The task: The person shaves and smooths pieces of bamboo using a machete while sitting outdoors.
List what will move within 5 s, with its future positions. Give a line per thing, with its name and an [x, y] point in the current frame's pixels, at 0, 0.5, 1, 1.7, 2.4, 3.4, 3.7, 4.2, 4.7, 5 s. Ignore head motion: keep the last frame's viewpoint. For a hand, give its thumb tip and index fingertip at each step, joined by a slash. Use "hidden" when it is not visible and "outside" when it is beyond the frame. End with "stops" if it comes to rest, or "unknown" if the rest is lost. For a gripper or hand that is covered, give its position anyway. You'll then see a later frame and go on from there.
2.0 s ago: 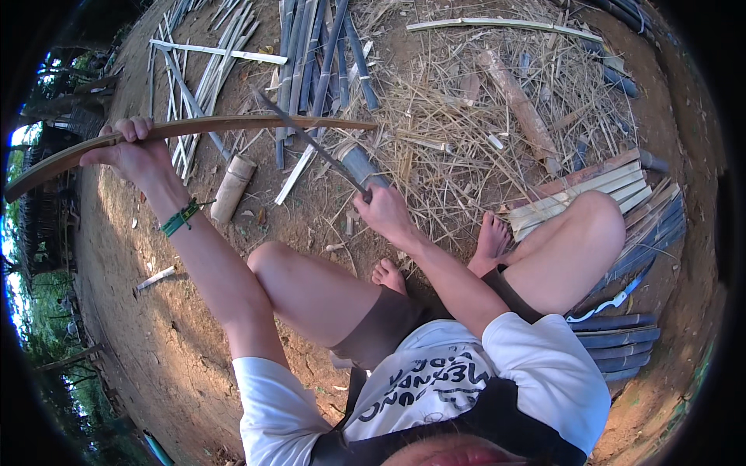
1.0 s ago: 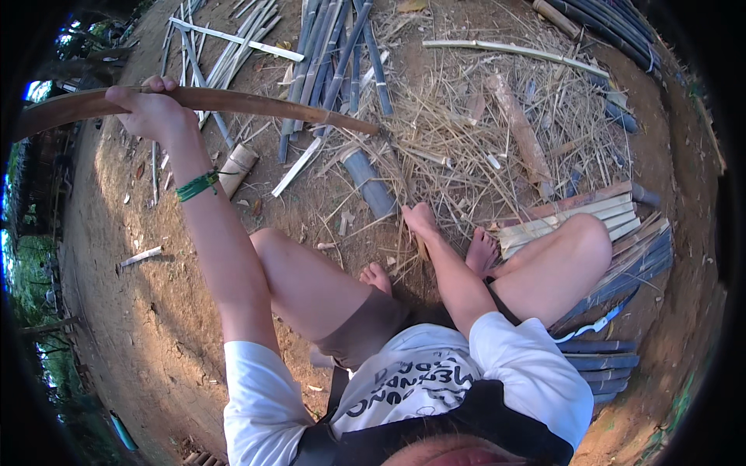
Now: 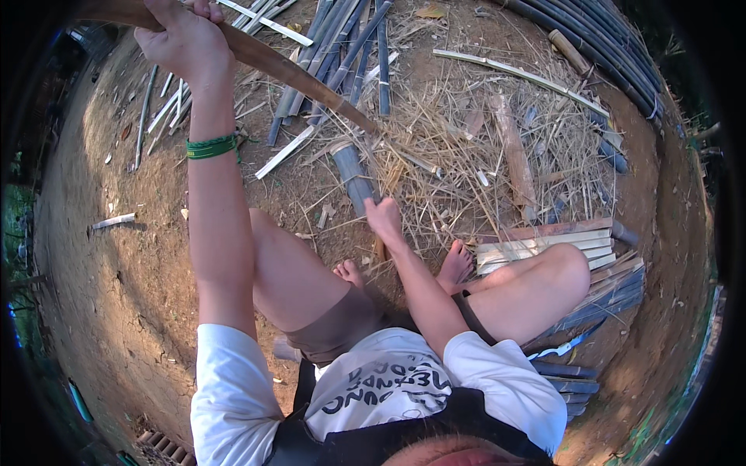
long split bamboo slat: [259, 55] [268, 52] [210, 158] [389, 174] [418, 170] [436, 150] [433, 155] [418, 157] [421, 152] [424, 151]
machete with wooden handle: [375, 186] [391, 187] [390, 125] [487, 57] [418, 120] [496, 54] [520, 34] [436, 74] [415, 105] [433, 83]
left hand: outside/[166, 5] outside [77, 237]/[96, 199] [322, 320]/[284, 270] [394, 205]/[402, 226] [391, 251]/[396, 264] [387, 256]/[394, 270] [391, 245]/[407, 221] [397, 256]/[405, 221] [395, 262]/[404, 235]
right hand: [366, 199]/[372, 211] [387, 202]/[393, 216] [365, 154]/[360, 170] [433, 67]/[441, 76] [493, 143]/[505, 144] [541, 117]/[545, 117] [556, 94]/[564, 97] [493, 136]/[508, 137] [491, 147]/[499, 152] [505, 140]/[509, 144]

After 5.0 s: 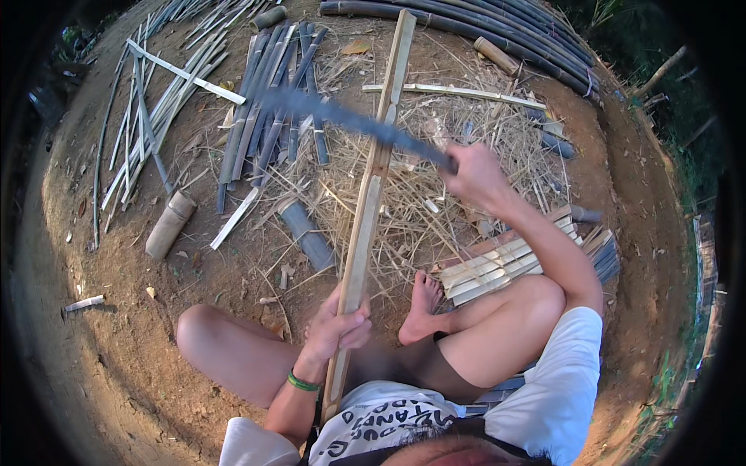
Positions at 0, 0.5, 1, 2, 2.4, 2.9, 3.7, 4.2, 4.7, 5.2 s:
long split bamboo slat: [368, 200] [372, 209] [374, 210] [362, 212] [372, 213] [380, 211] [350, 215] [345, 213] [349, 218] [359, 213]
machete with wooden handle: [367, 126] [380, 115] [403, 81] [367, 134] [405, 79] [403, 95] [483, 133] [327, 241] [347, 143] [343, 187]
left hand: [362, 316]/[365, 287] [367, 322]/[369, 298] [366, 329]/[364, 323] [349, 300]/[362, 297] [354, 310]/[364, 310] [359, 311]/[370, 312] [322, 287]/[346, 316] [320, 285]/[344, 311] [327, 289]/[344, 315] [331, 295]/[350, 320]
right hand: [448, 168]/[453, 171] [455, 153]/[460, 158] [476, 129]/[477, 129] [446, 166]/[454, 168] [464, 143]/[466, 144] [479, 128]/[485, 132] [474, 140]/[478, 145] [410, 217]/[416, 209] [430, 184]/[434, 187] [436, 179]/[445, 186]

